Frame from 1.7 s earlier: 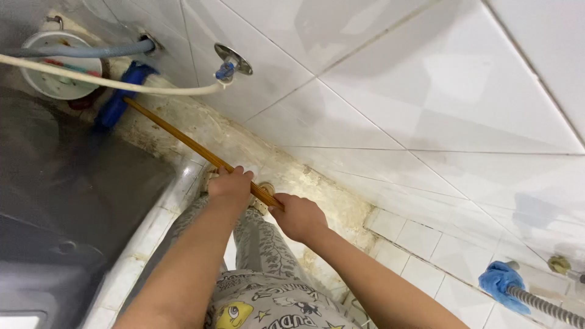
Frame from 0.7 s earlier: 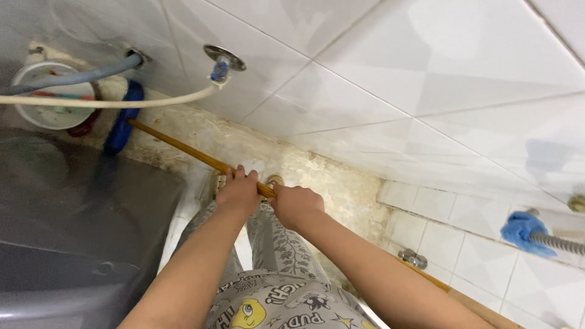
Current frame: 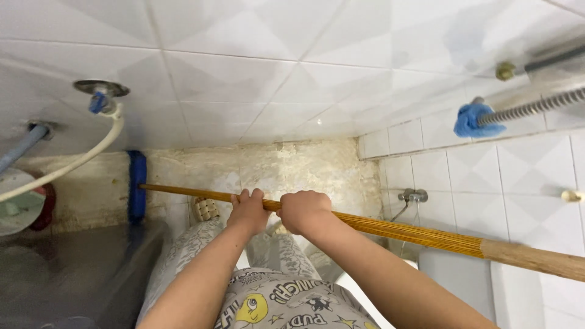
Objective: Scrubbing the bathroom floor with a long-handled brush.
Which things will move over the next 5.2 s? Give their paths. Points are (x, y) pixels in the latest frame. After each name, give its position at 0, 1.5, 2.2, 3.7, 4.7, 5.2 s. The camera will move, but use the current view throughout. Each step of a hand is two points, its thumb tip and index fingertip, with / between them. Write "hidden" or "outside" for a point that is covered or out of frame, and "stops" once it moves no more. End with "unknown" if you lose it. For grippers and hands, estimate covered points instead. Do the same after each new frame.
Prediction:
blue floor brush with long wooden handle: (218, 196) (370, 254) (338, 231) outside outside (351, 288)
left hand: (272, 208)/(261, 196) (391, 287)/(381, 275) (352, 272)/(350, 268) outside outside outside/(350, 324)
right hand: (280, 214)/(290, 212) (420, 302)/(426, 307) (373, 282)/(376, 294) outside outside outside

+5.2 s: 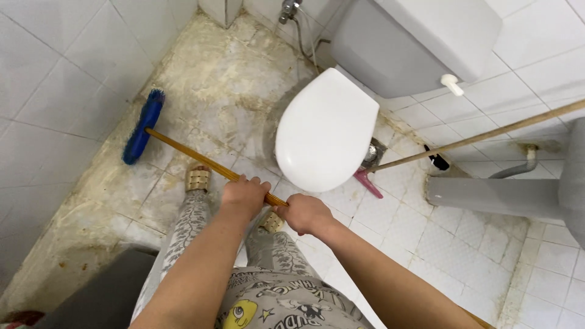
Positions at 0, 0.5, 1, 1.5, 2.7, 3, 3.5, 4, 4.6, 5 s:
blue floor brush with long wooden handle: (218, 168) (179, 133) (191, 131) (252, 164) (246, 145) (208, 108) (201, 88) (255, 121) (298, 162) (294, 141)
left hand: (260, 200)/(262, 191) (215, 167)/(220, 158) (219, 167)/(230, 157) (277, 203)/(281, 192) (264, 188)/(275, 174) (237, 150)/(242, 141) (225, 129)/(230, 122) (264, 164)/(272, 156) (302, 206)/(304, 201) (301, 184)/(304, 178)
right hand: (274, 208)/(292, 223) (223, 168)/(241, 185) (231, 163)/(250, 180) (292, 206)/(306, 223) (292, 192)/(302, 201) (252, 146)/(267, 153) (236, 122)/(251, 130) (282, 165)/(288, 179) (321, 216)/(325, 232) (324, 190)/(327, 204)

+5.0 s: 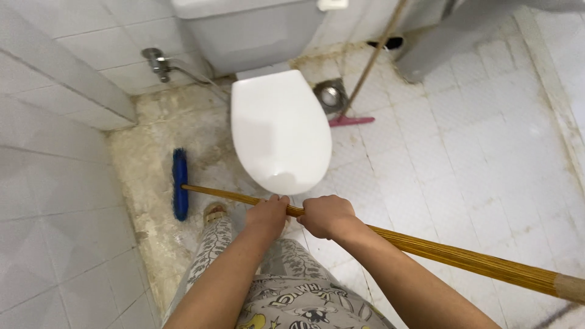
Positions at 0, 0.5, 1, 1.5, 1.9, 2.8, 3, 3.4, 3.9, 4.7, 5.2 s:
blue floor brush with long wooden handle: (246, 199) (154, 165) (112, 142) (131, 146) (170, 167) (241, 243) (238, 231) (200, 168) (161, 105) (184, 141) (216, 220)
left hand: (285, 217)/(284, 208) (201, 186)/(203, 175) (152, 159)/(159, 154) (168, 169)/(177, 161) (201, 194)/(208, 186) (253, 275)/(264, 268) (255, 264)/(263, 259) (215, 204)/(228, 201) (169, 147)/(192, 140) (189, 182)/(207, 179) (211, 262)/(229, 258)
right hand: (299, 219)/(313, 224) (206, 182)/(222, 181) (152, 152)/(169, 153) (164, 164)/(184, 167) (202, 195)/(221, 208) (265, 299)/(275, 310) (265, 287)/(277, 298) (223, 214)/(231, 230) (176, 139)/(188, 158) (192, 185)/(205, 201) (219, 282)/(228, 299)

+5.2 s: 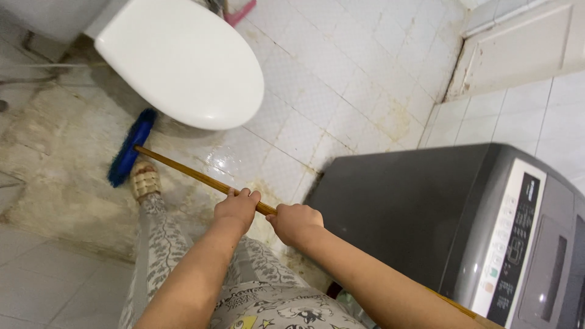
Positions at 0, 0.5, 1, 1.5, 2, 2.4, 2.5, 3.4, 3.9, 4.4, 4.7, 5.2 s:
blue floor brush with long wooden handle: (216, 184) (233, 195) (133, 133) (88, 89) (128, 115) (184, 159) (194, 167) (260, 209) (179, 198) (184, 208) (222, 207) (308, 200)
left hand: (242, 217)/(252, 202) (254, 229)/(266, 213) (168, 171)/(183, 158) (127, 137)/(145, 122) (161, 156)/(177, 148) (212, 194)/(224, 184) (217, 203)/(232, 190) (289, 240)/(294, 232) (218, 226)/(230, 213) (216, 229)/(224, 219) (245, 228)/(249, 212) (323, 220)/(325, 209)
right hand: (268, 217)/(283, 222) (285, 230)/(294, 235) (193, 165)/(209, 178) (142, 124)/(164, 139) (178, 151)/(199, 162) (234, 196)/(249, 204) (244, 203)/(259, 211) (311, 250)/(321, 264) (237, 241)/(250, 240) (242, 244)/(255, 241) (277, 236)/(287, 237) (364, 226)/(371, 230)

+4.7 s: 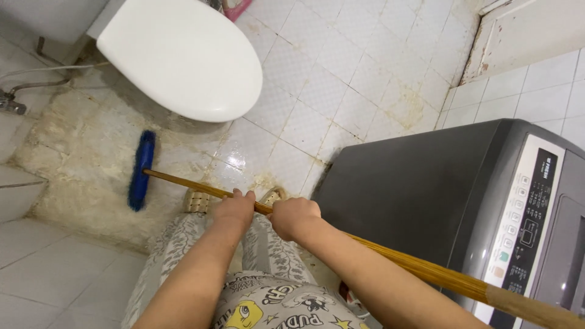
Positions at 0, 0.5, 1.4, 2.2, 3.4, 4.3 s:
blue floor brush with long wooden handle: (218, 192) (306, 184) (284, 183) (259, 183) (344, 102) (276, 165)
left hand: (244, 213)/(248, 197) (324, 204)/(326, 194) (327, 193)/(321, 188) (294, 188)/(287, 181) (381, 108)/(372, 106) (318, 153)/(308, 150)
right hand: (270, 219)/(282, 220) (362, 208)/(371, 212) (355, 198)/(362, 202) (326, 186)/(335, 181) (417, 102)/(429, 99) (352, 133)/(344, 131)

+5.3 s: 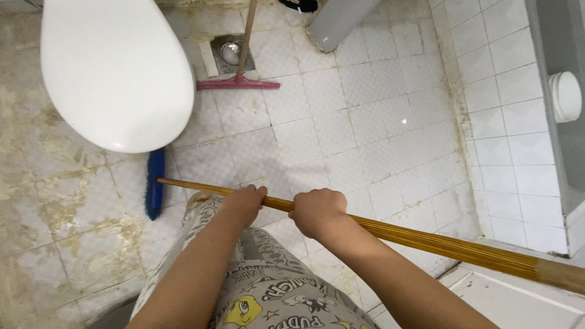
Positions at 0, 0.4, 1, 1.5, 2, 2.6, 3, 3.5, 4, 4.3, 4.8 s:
blue floor brush with long wooden handle: (218, 190) (246, 160) (163, 192) (168, 188) (276, 141) (320, 107) (276, 152) (266, 192) (308, 147) (335, 118) (361, 96)
left hand: (259, 206)/(259, 198) (289, 177)/(286, 170) (225, 197)/(222, 188) (228, 192)/(221, 189) (315, 146)/(307, 138) (362, 108)/(351, 106) (320, 143)/(310, 140) (302, 174)/(287, 174) (339, 135)/(324, 127) (364, 105)/(350, 100) (394, 74)/(377, 77)
right hand: (291, 218)/(306, 217) (319, 185)/(338, 188) (253, 203)/(256, 188) (255, 183)/(246, 175) (352, 130)/(344, 121) (409, 88)/(402, 88) (363, 129)/(349, 118) (329, 165)/(319, 155) (375, 117)/(357, 108) (404, 86)/(388, 79) (434, 58)/(416, 52)

